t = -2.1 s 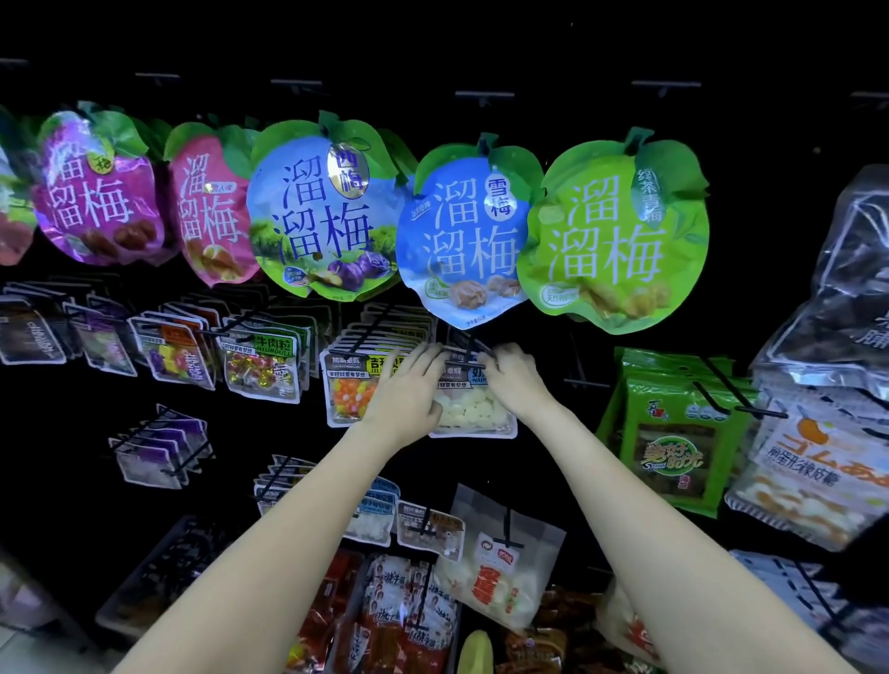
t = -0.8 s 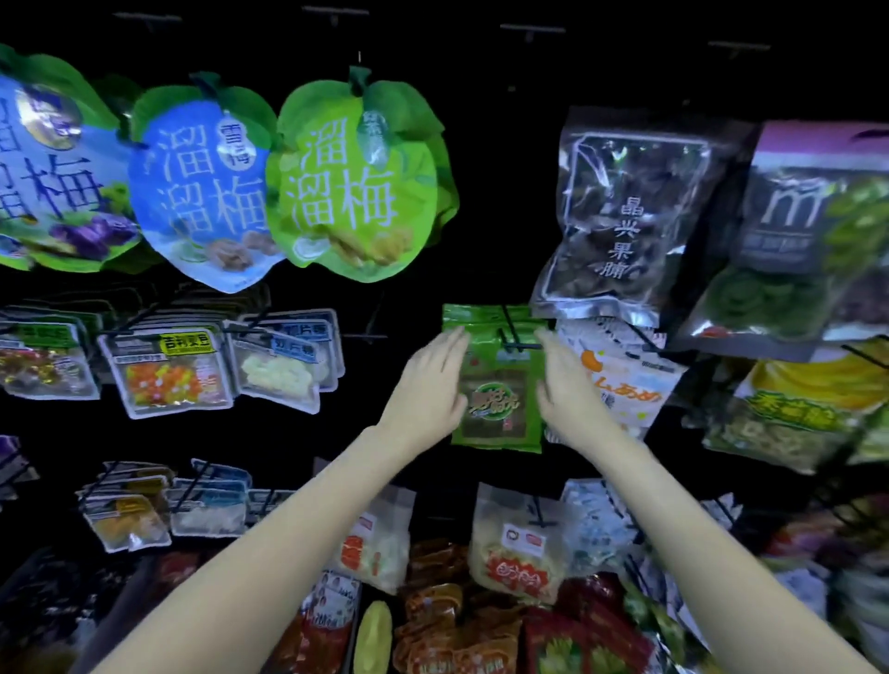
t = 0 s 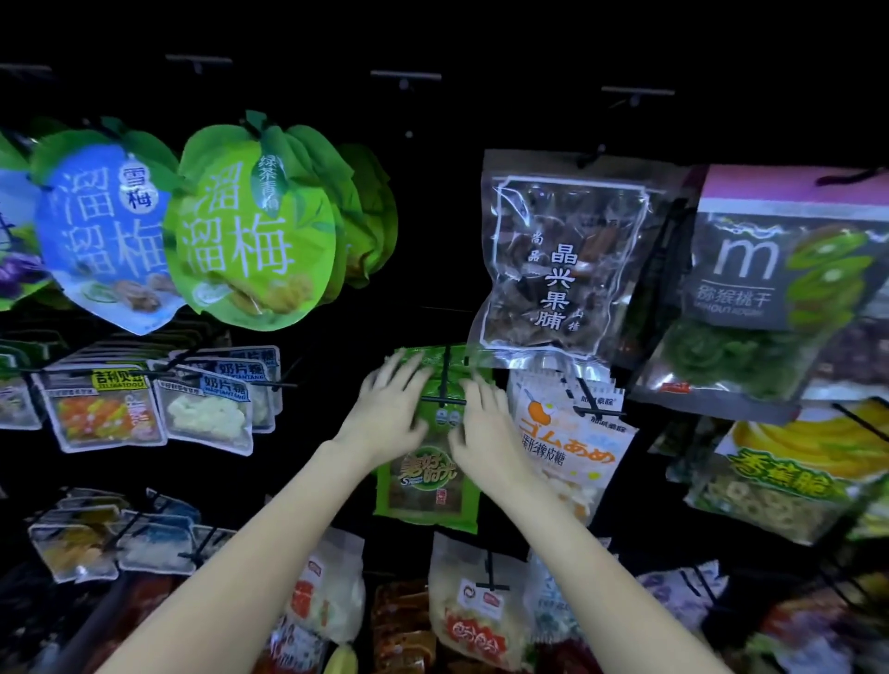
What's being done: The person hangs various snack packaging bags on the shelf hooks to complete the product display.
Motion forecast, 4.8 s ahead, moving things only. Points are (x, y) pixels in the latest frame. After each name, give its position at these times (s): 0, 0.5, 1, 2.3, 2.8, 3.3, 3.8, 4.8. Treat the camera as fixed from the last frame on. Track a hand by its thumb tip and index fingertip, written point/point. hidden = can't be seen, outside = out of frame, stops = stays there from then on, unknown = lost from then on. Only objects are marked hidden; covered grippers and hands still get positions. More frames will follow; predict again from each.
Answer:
white and orange gummy bag: (569, 452) (569, 452) (569, 452) (553, 455) (553, 463) (559, 450) stops
left hand: (425, 414)/(431, 358) (403, 439)/(415, 404) (435, 419)/(431, 353) (557, 426)/(553, 375) (560, 448)/(545, 412) (526, 465)/(531, 417) (559, 304)/(521, 206) (712, 262)/(728, 196)
right hand: (457, 419)/(458, 371) (466, 425)/(460, 386) (454, 413)/(463, 381) (577, 427)/(582, 397) (593, 441)/(589, 411) (624, 442)/(605, 396) (612, 286)/(681, 185) outside

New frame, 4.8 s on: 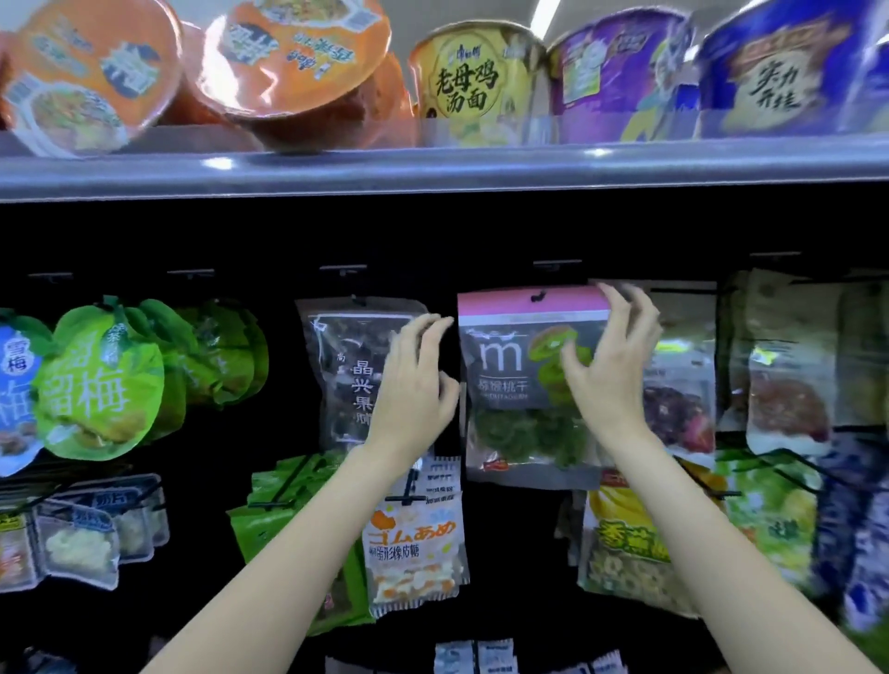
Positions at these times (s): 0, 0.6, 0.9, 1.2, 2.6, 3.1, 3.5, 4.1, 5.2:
light blue gummy bag: (475, 659) (475, 659) (475, 659) (475, 659) (475, 659) (475, 659) (475, 659) (475, 659) outside
left hand: (442, 366)/(446, 319) (529, 334)/(504, 281) (523, 321)/(499, 301) (536, 314)/(499, 287) (400, 591)/(393, 550) (390, 527)/(383, 481) (400, 514)/(383, 485) outside/(398, 647) outside/(465, 670)
right hand: (569, 333)/(600, 290) (569, 313)/(558, 278) (584, 309)/(571, 292) (569, 306)/(564, 297) (569, 552)/(554, 515) (444, 530)/(438, 485) (434, 517)/(431, 492) (504, 632)/(489, 593) outside/(484, 662)

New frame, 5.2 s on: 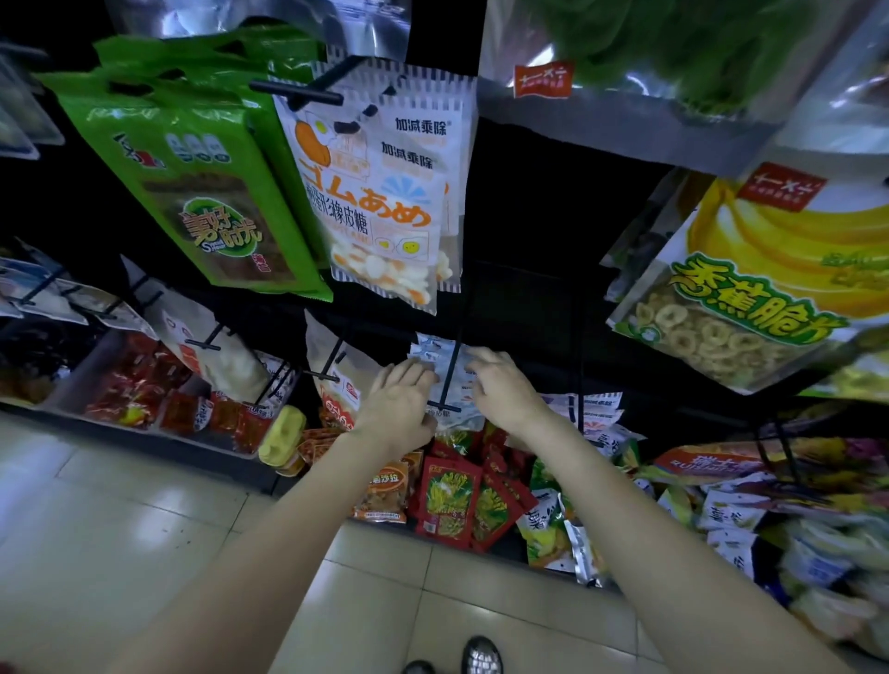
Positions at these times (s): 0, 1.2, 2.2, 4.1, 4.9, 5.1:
light blue gummy bag: (449, 386) (476, 398) stops
purple and white gummy bag: (583, 417) (566, 426) (569, 429) (549, 416) stops
yellow banana chips bag: (757, 285) (757, 285) (757, 285) (767, 308) (778, 311) (783, 308)
left hand: (432, 409)/(439, 367) (503, 426)/(522, 381) (544, 430)/(556, 391) (815, 210)/(860, 174) (852, 202)/(838, 185) (881, 216)/(854, 181)
right hand: (477, 383)/(464, 365) (617, 411)/(602, 383) (621, 439)/(593, 412) outside outside outside

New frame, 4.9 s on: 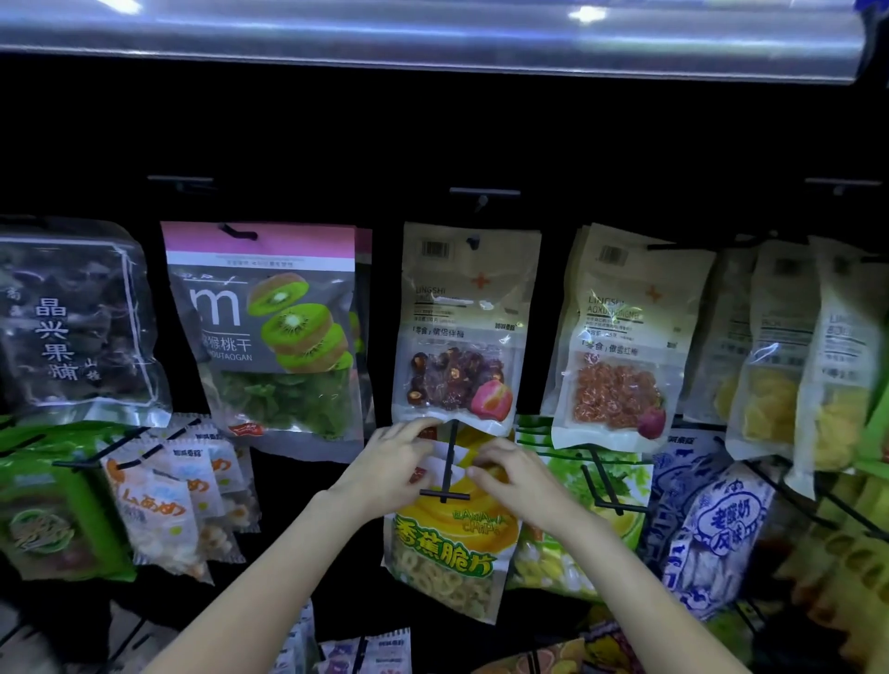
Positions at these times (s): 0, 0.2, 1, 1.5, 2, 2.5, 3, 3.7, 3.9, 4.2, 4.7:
yellow banana chips bag: (450, 531) (449, 528) (452, 537) (413, 530) (409, 530) (406, 504) (439, 523) stops
left hand: (432, 464)/(434, 453) (429, 474)/(441, 451) (437, 572)/(460, 541) (494, 511)/(498, 468) (481, 504)/(501, 463) (444, 548)/(475, 509) (451, 532)/(501, 476) (427, 479)/(440, 428) (432, 476)/(443, 428) (444, 474)/(440, 425) (406, 503)/(424, 455)
right hand: (461, 464)/(465, 456) (463, 467)/(465, 456) (517, 484)/(501, 468) (530, 471)/(513, 435) (515, 460)/(493, 431) (502, 456)/(510, 427) (518, 465)/(505, 455) (468, 466)/(487, 466) (460, 464)/(479, 460) (459, 451)/(478, 454) (476, 487)/(476, 435)

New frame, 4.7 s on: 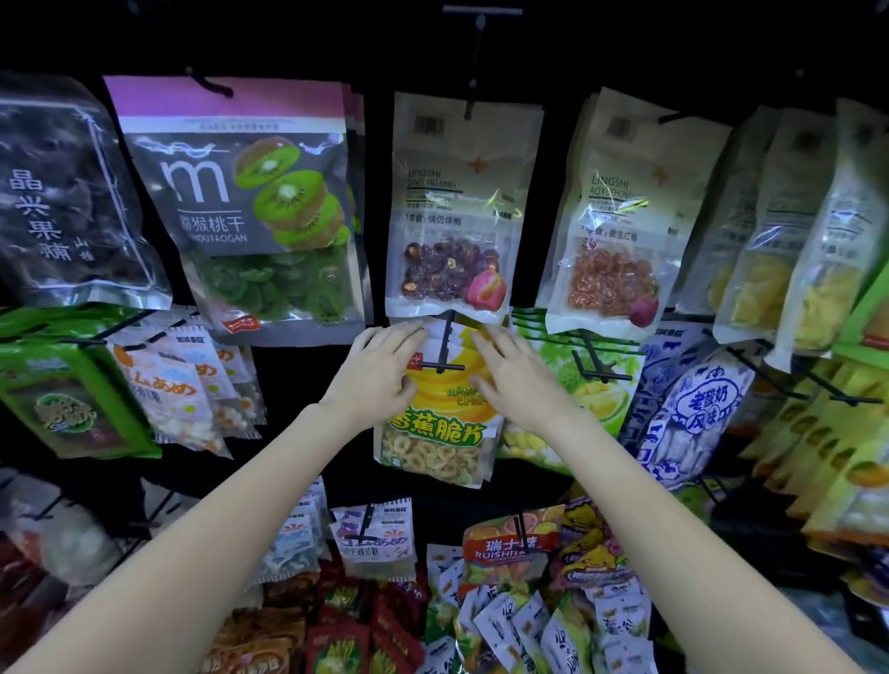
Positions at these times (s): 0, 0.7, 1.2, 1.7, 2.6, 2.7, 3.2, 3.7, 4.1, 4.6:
beige bag of dark plums: (458, 208) (458, 217) (459, 224) (459, 230) (455, 237) (455, 237) (454, 235) (455, 231) (448, 225) (465, 231)
left hand: (404, 383)/(421, 343) (461, 233)/(408, 157) (467, 240)/(404, 161) (464, 262)/(390, 153) (438, 255)/(368, 157) (436, 257)/(367, 154) (426, 292)/(379, 195) (429, 308)/(378, 221) (408, 295)/(383, 235) (458, 246)/(410, 180)
right hand: (471, 369)/(471, 322) (468, 226)/(518, 146) (462, 230)/(512, 156) (467, 250)/(527, 158) (489, 235)/(537, 149) (489, 235)/(539, 147) (498, 232)/(535, 155) (487, 331)/(507, 225) (529, 309)/(550, 205) (557, 271)/(579, 179)

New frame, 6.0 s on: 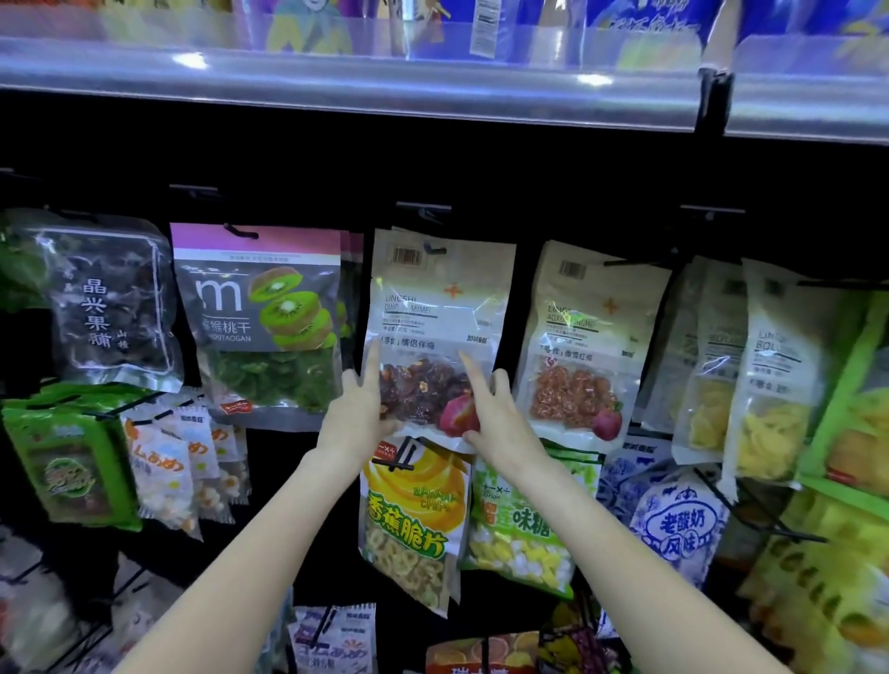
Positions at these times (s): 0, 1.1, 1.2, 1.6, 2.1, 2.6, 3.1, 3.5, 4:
beige bag of red plums: (586, 347) (586, 347) (588, 348) (582, 354) (581, 356) (604, 364) (614, 370) (616, 363) (631, 362)
left hand: (400, 418)/(369, 336) (422, 385)/(427, 339) (471, 371)/(468, 315) (602, 324)/(551, 262) (590, 331)/(539, 277) (597, 349)/(546, 280) (597, 355)/(550, 289) (573, 349)/(543, 290) (458, 320)/(437, 276)
right hand: (477, 430)/(463, 343) (524, 387)/(540, 306) (560, 378)/(596, 307) (606, 329)/(656, 290) (611, 295)/(636, 292) (654, 303)/(716, 281) (665, 317)/(707, 292) (700, 329)/(756, 273) (536, 326)/(544, 269)

